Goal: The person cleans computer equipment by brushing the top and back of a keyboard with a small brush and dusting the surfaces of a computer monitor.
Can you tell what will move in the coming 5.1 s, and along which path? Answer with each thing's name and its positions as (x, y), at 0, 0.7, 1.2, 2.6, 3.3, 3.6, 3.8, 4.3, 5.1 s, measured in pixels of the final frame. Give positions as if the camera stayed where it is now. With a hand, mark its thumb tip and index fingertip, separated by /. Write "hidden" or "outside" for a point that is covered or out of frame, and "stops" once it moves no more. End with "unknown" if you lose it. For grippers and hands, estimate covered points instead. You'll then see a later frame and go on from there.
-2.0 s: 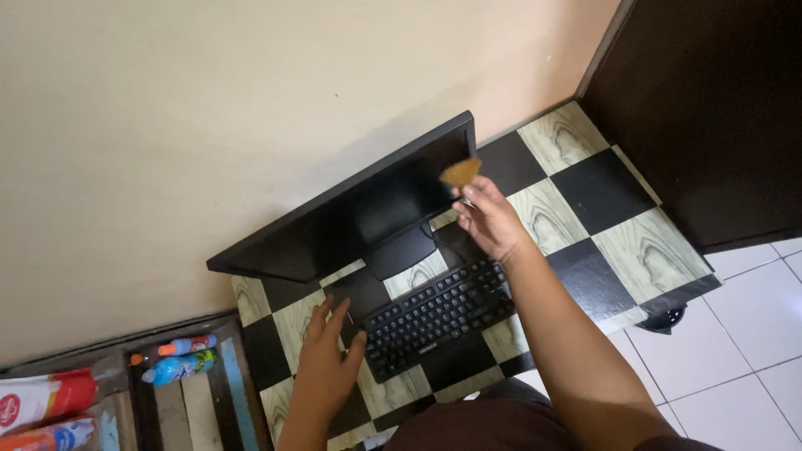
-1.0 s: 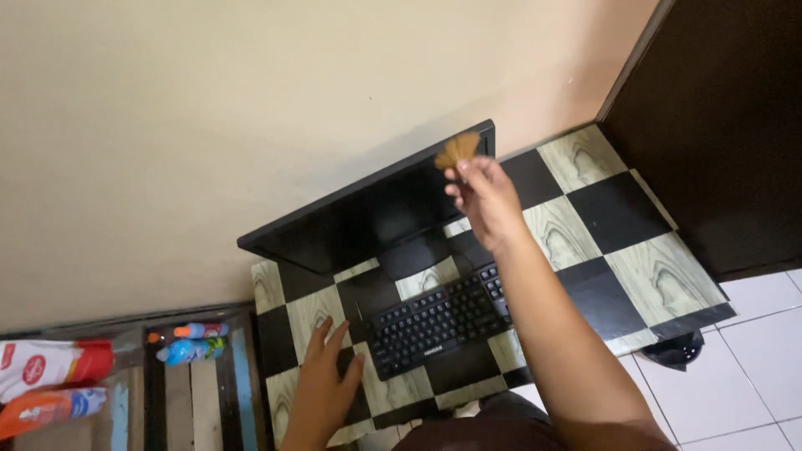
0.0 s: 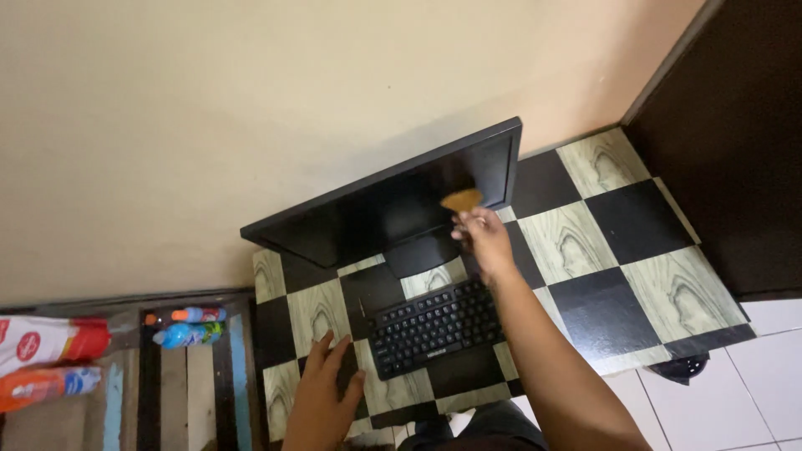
small brush with tan bristles: (462, 205) (436, 195) (427, 185) (410, 227) (408, 246) (374, 204) (383, 210) (379, 214) (365, 226)
left hand: (361, 372)/(347, 334) (355, 377)/(340, 338) (350, 374)/(336, 336) (341, 350)/(328, 312) (339, 340)/(326, 305) (346, 342)/(333, 307) (348, 339)/(335, 304) (342, 341)/(331, 308) (316, 336)/(310, 305)
right hand: (465, 215)/(466, 213) (441, 200)/(444, 205) (431, 182)/(436, 191) (412, 224)/(413, 234) (409, 245)/(411, 249) (384, 207)/(385, 212) (383, 222)/(392, 219) (385, 216)/(387, 219) (370, 226)/(376, 231)

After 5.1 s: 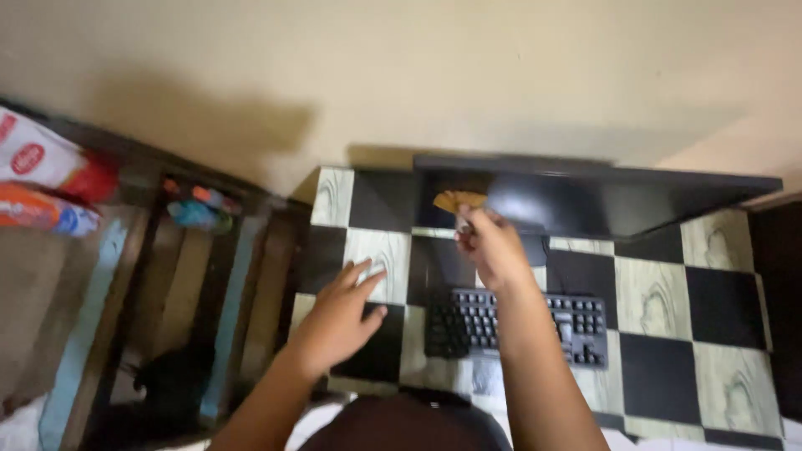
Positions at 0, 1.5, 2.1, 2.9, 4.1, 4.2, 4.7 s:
small brush with tan bristles: (461, 207) (467, 212) (482, 198) (501, 171) (548, 232) (513, 240) (518, 230)
left hand: (383, 309)/(382, 271) (403, 285)/(403, 245) (392, 294)/(391, 256) (386, 274)/(390, 244) (435, 312)/(428, 278) (439, 308)/(431, 274) (435, 312)/(424, 277)
right hand: (469, 210)/(469, 217) (469, 224)/(460, 223) (471, 212)/(471, 197) (510, 180)/(517, 170) (550, 238)/(554, 236) (514, 249)/(516, 241) (514, 223)/(512, 223)

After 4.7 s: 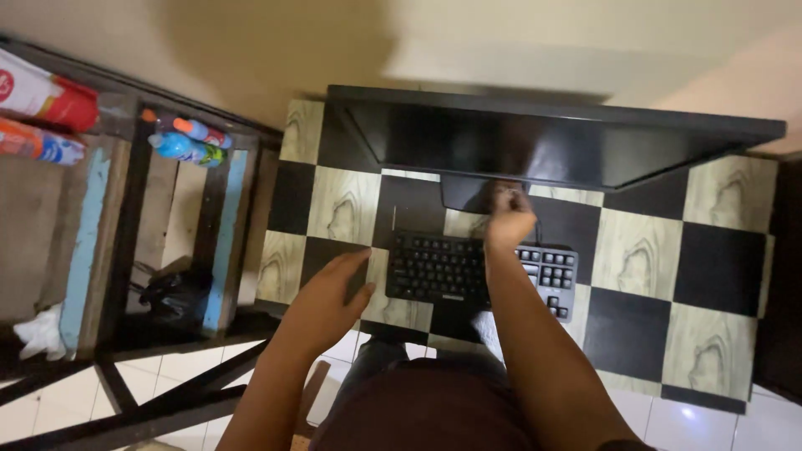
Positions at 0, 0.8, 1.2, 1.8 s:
small brush with tan bristles: (505, 197) (440, 214) (410, 206) (401, 238)
left hand: (370, 287)/(366, 249) (344, 297)/(338, 261) (305, 303)/(301, 267) (328, 314)/(323, 287)
right hand: (501, 188)/(500, 188) (437, 216)/(445, 210) (408, 208)/(418, 204) (402, 247)/(414, 242)

